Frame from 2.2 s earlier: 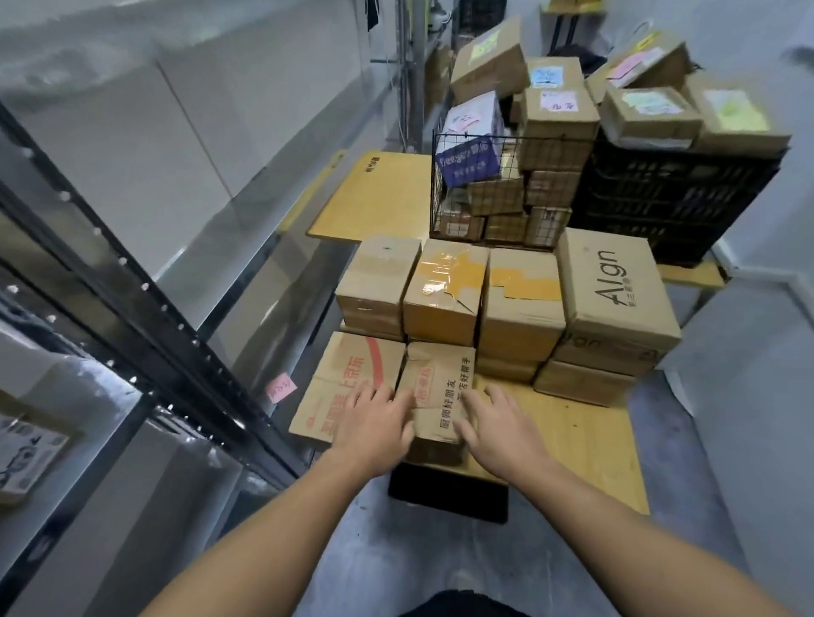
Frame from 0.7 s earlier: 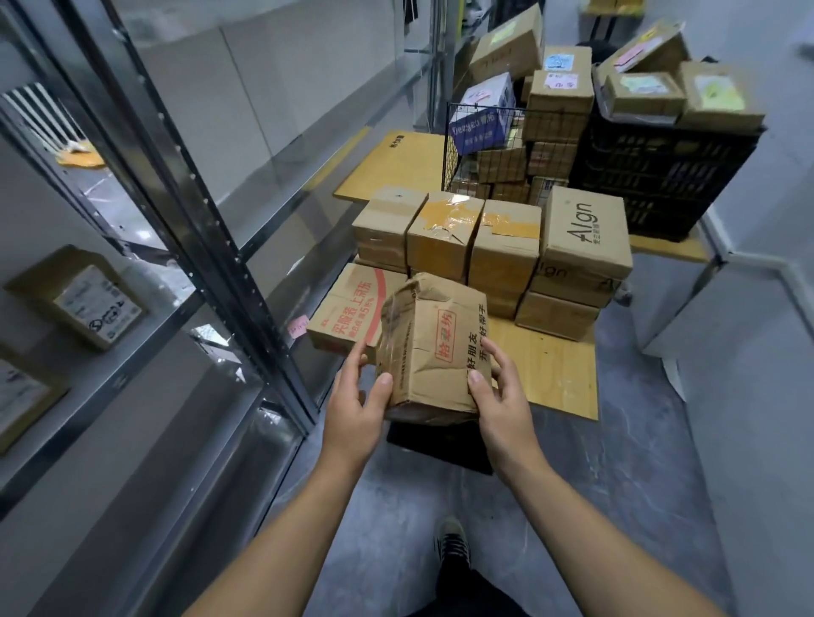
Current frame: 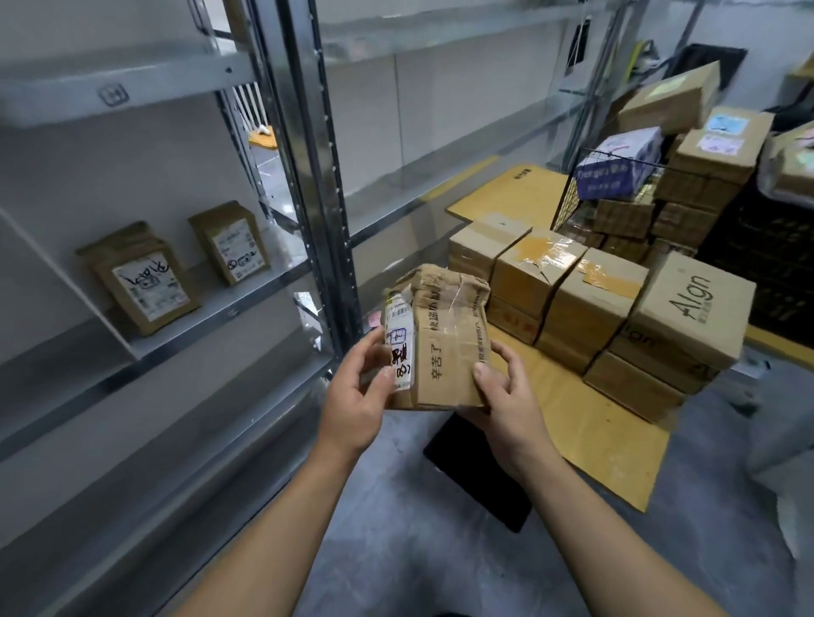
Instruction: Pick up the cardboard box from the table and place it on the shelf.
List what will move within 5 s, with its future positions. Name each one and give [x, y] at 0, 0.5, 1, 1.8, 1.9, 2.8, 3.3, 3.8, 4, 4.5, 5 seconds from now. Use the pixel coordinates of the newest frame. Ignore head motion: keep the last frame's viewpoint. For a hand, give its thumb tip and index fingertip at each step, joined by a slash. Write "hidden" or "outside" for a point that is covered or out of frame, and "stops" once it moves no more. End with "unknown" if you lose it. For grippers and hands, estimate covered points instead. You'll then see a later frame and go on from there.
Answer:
crumpled cardboard box with black print: [436, 338] [414, 360] [318, 409] [24, 439] [16, 409] outside outside outside outside outside outside
left hand: [392, 368]/[386, 329] [407, 399]/[369, 359] [319, 453]/[268, 422] outside outside outside outside outside outside outside outside
right hand: [472, 365]/[481, 342] [471, 375]/[461, 347] [358, 414]/[356, 368] [68, 460]/[73, 405] [47, 437]/[58, 387] [26, 20]/outside outside outside outside outside [44, 68]/[57, 31]

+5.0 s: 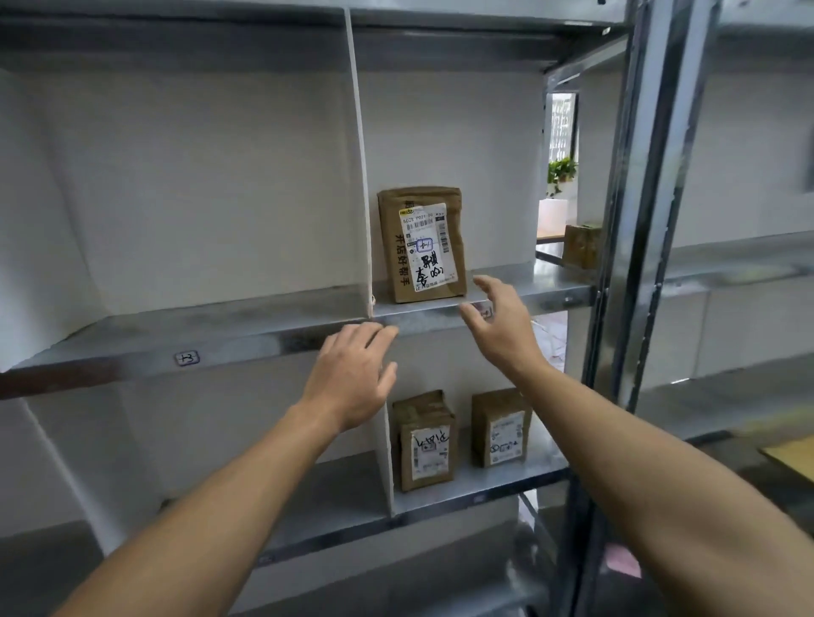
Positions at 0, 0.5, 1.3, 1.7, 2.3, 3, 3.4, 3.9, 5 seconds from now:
flat cardboard box with red stripe: outside outside outside outside outside outside [792, 616] [769, 612] [633, 413]
left hand: [391, 364]/[390, 330] [493, 522]/[497, 483] [730, 614]/[723, 587] outside/[727, 597] [700, 590]/[710, 563] outside outside outside/[686, 587] [625, 473]/[577, 415]
right hand: [460, 301]/[474, 276] [602, 562]/[617, 544] outside outside outside outside outside outside [685, 462]/[707, 415]

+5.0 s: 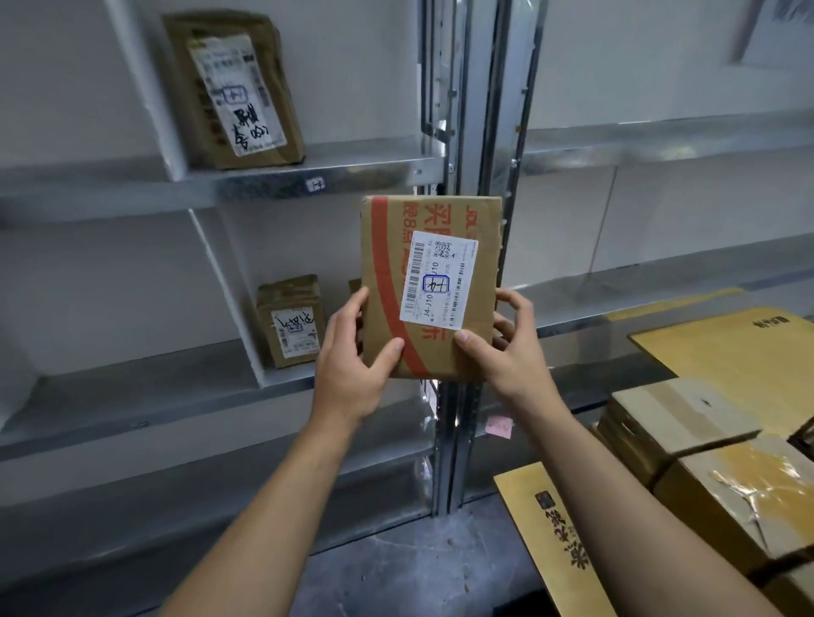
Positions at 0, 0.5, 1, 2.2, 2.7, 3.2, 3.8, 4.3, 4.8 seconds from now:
flat cardboard box with red stripe: [430, 288] [369, 88] [350, 39] [359, 71] [353, 79] stops
left hand: [400, 340]/[362, 287] [274, 162]/[252, 118] [258, 146]/[242, 104] [285, 133]/[269, 93] [289, 146]/[275, 109] [380, 271]/[381, 239] [631, 456]/[640, 424] outside outside
right hand: [455, 330]/[493, 289] [396, 152]/[437, 110] [381, 89]/[413, 48] [385, 102]/[409, 60] [387, 111]/[412, 74] [452, 274]/[463, 261] [701, 513]/[731, 496] outside outside

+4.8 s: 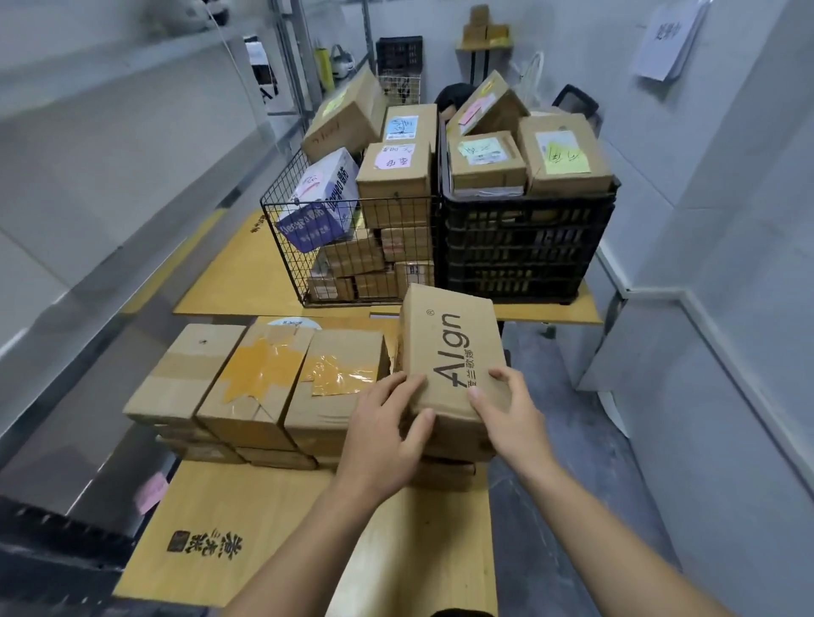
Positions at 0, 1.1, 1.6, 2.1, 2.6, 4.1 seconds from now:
Algn cardboard box: [449, 365] [477, 301] [438, 308] [288, 353] outside hidden
left hand: [431, 409]/[422, 373] [411, 361]/[415, 331] [426, 389]/[375, 317] [288, 438]/[215, 383] outside unknown
right hand: [473, 385]/[487, 367] [503, 360]/[511, 328] [513, 356]/[518, 323] [361, 381]/[374, 324] outside/[42, 546] unknown

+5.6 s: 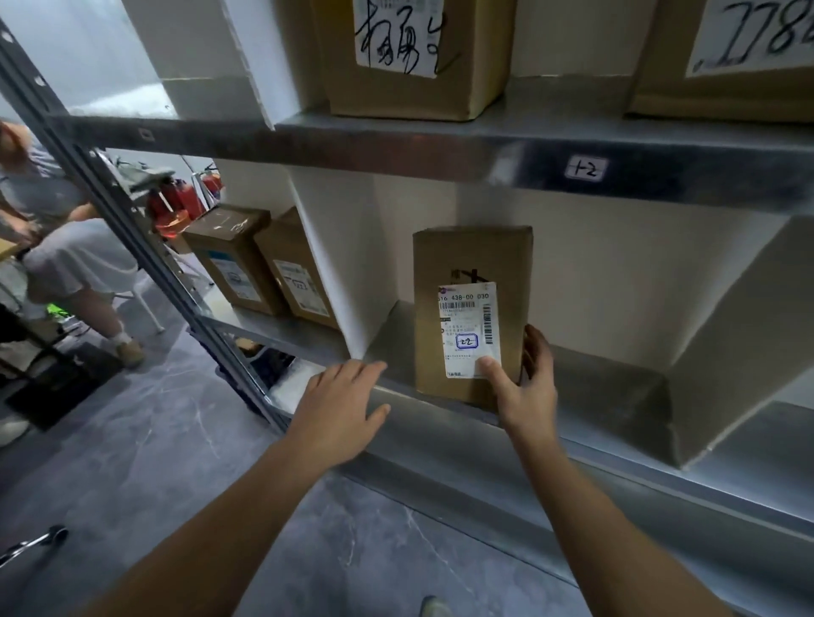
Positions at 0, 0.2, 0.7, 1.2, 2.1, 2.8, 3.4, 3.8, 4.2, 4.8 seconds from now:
Algn cardboard box: [472, 315] [454, 290] [437, 276] [426, 281] [497, 351] stops
left hand: [389, 396]/[385, 355] [381, 377]/[376, 339] [365, 364]/[363, 331] [345, 357]/[343, 322] [358, 406]/[376, 365] outside unknown
right hand: [483, 358]/[526, 325] [467, 337]/[505, 311] [440, 330]/[487, 297] [437, 341]/[480, 307] [459, 441]/[480, 420] outside unknown

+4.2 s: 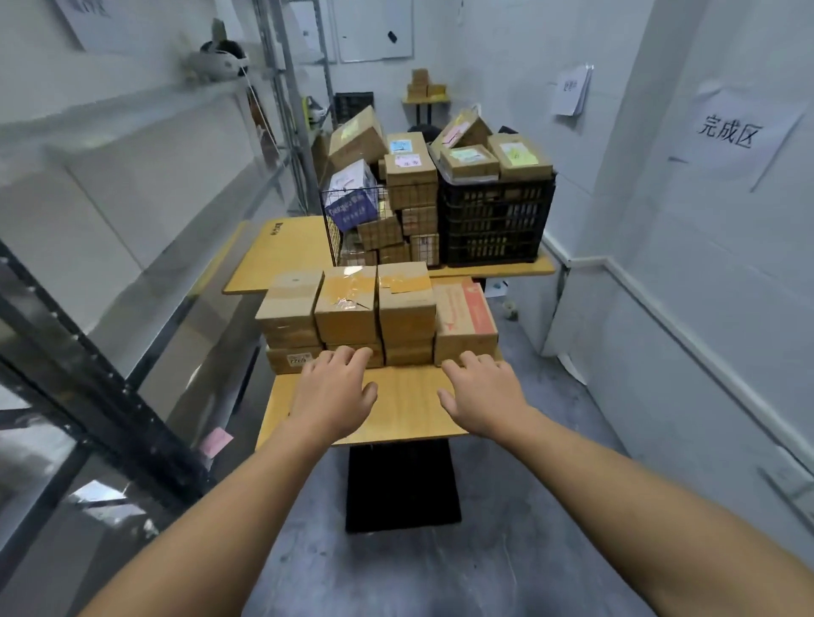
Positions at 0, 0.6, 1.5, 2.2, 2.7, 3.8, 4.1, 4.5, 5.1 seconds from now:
cardboard box with orange tape band: [406, 300] [406, 300] [425, 271] [427, 272] [372, 282] outside hidden hidden hidden
left hand: [377, 378]/[371, 345] [395, 294]/[388, 279] [412, 257]/[393, 246] [420, 263]/[396, 248] [375, 287]/[345, 264] unknown
right hand: [439, 388]/[449, 371] [421, 288]/[422, 275] [456, 268]/[455, 250] [467, 258]/[454, 258] [418, 262]/[410, 243] outside unknown

